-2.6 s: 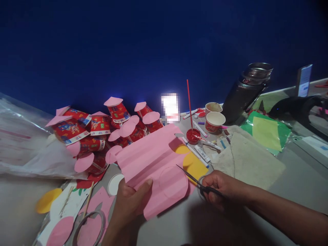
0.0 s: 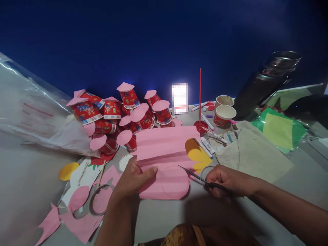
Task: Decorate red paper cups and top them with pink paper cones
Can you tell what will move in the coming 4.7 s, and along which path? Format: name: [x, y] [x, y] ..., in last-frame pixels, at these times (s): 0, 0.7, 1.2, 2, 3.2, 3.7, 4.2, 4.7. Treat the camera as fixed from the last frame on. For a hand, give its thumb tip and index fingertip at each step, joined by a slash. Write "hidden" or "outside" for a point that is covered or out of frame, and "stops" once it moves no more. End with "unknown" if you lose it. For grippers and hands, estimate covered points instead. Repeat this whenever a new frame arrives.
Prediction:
black-handled scissors: [203, 181] [204, 184] [205, 187] [204, 189] [199, 183] stops
large pink paper sheet: [165, 159] [167, 161] [169, 162] [172, 164] [178, 152] [174, 161] [176, 158] [174, 156]
left hand: [158, 166]/[157, 157] [160, 168]/[159, 156] [162, 170]/[160, 156] [164, 173]/[164, 160] [176, 174]/[180, 173] [177, 170]/[173, 165] [184, 172]/[179, 175] [180, 171]/[172, 158]
right hand: [212, 199]/[217, 196] [211, 200]/[217, 199] [213, 204]/[219, 201] [214, 208]/[220, 204] [198, 203]/[210, 195] [204, 204]/[209, 203] [202, 199]/[210, 201] [202, 199]/[210, 199]

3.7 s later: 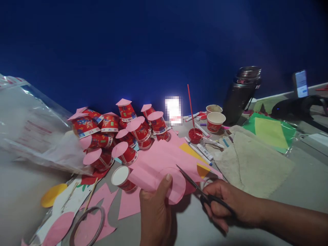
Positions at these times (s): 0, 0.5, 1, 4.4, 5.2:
large pink paper sheet: [169, 166] [170, 162] [170, 162] hidden [182, 169]
left hand: [172, 174]/[169, 172] [179, 174]/[174, 181] [176, 176]/[167, 165] unknown
right hand: [207, 216]/[213, 217] [204, 211]/[215, 215] [204, 211]/[214, 212] [206, 215]/[217, 220] [200, 218]/[215, 228]

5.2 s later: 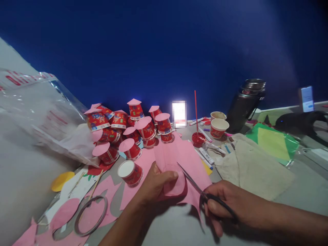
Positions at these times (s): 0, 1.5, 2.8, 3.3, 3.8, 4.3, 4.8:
black-handled scissors: [201, 192] [197, 185] [198, 187] stops
left hand: [180, 174]/[178, 166] [179, 170]/[173, 173] [178, 170]/[175, 168] [177, 169]/[171, 167] [175, 171]/[162, 168] [177, 174]/[165, 169] [175, 167]/[166, 167]
right hand: [199, 212]/[212, 225] [197, 197]/[208, 207] [198, 198]/[209, 207] [197, 201]/[208, 207] [199, 203]/[209, 209] stops

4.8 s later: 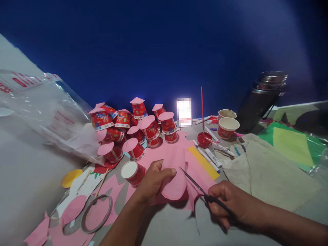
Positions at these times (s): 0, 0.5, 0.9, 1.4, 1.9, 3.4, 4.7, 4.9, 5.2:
left hand: [178, 170]/[169, 170] [178, 169]/[174, 170] [181, 173]/[177, 173] [182, 179]/[176, 180] [182, 178]/[177, 179] [182, 179]/[175, 180] [180, 177]/[173, 178] [179, 173]/[171, 176] [182, 176]/[173, 179]

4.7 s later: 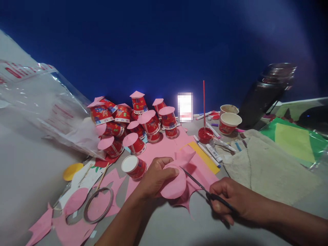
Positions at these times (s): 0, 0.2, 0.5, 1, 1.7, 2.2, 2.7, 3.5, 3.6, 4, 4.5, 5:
pink paper circle: hidden hidden hidden hidden [178, 187] [177, 183] [178, 187] [177, 186] [178, 187] [177, 187] [177, 190] [177, 193]
left hand: [180, 171]/[174, 172] [180, 167]/[171, 170] [182, 170]/[174, 173] [183, 172]/[174, 175] [185, 176]/[176, 178] [183, 173]/[177, 173] [185, 179]/[176, 179] [185, 176]/[175, 177] [185, 177]/[175, 177] [184, 178]/[174, 179] [185, 180]/[175, 182] [183, 184]/[173, 184]
right hand: [207, 207]/[219, 211] [206, 208]/[219, 212] [206, 209]/[219, 213] [207, 208]/[218, 214] [207, 211]/[217, 213] [207, 210]/[220, 214] [208, 213]/[218, 215] [207, 213]/[218, 216] [207, 212]/[218, 216] [207, 212]/[219, 215] [206, 216]/[218, 219] [207, 218]/[220, 220]

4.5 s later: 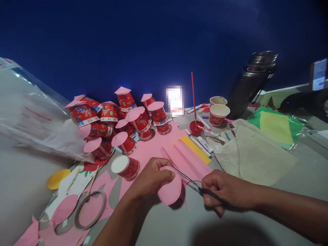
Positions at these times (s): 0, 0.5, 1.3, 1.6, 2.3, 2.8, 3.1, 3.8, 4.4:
black-handled scissors: [197, 187] [198, 188] [203, 152] [204, 149] [205, 150] [215, 150] [215, 152] [216, 149] [216, 148]
large pink paper sheet: [188, 163] [188, 163] [188, 163] [188, 163] [188, 163] [188, 163] [188, 163] [188, 163] [188, 189]
pink paper circle: [169, 186] [169, 189] [169, 191] [171, 165] [183, 161] [170, 154] [167, 157] [171, 143] [173, 153]
left hand: [177, 175]/[167, 177] [175, 179]/[165, 180] [167, 175]/[161, 178] [174, 155]/[168, 158] [189, 163]/[179, 142] [175, 151]/[169, 145] [171, 153]/[166, 144] [172, 161]/[165, 142] [177, 169]/[174, 158]
right hand: [199, 206]/[210, 207] [200, 208]/[212, 208] [208, 160]/[211, 159] [212, 155]/[213, 153] [213, 154]/[216, 153] [223, 155]/[225, 151] [224, 157]/[227, 154] [224, 156]/[228, 155] [222, 155]/[229, 155]

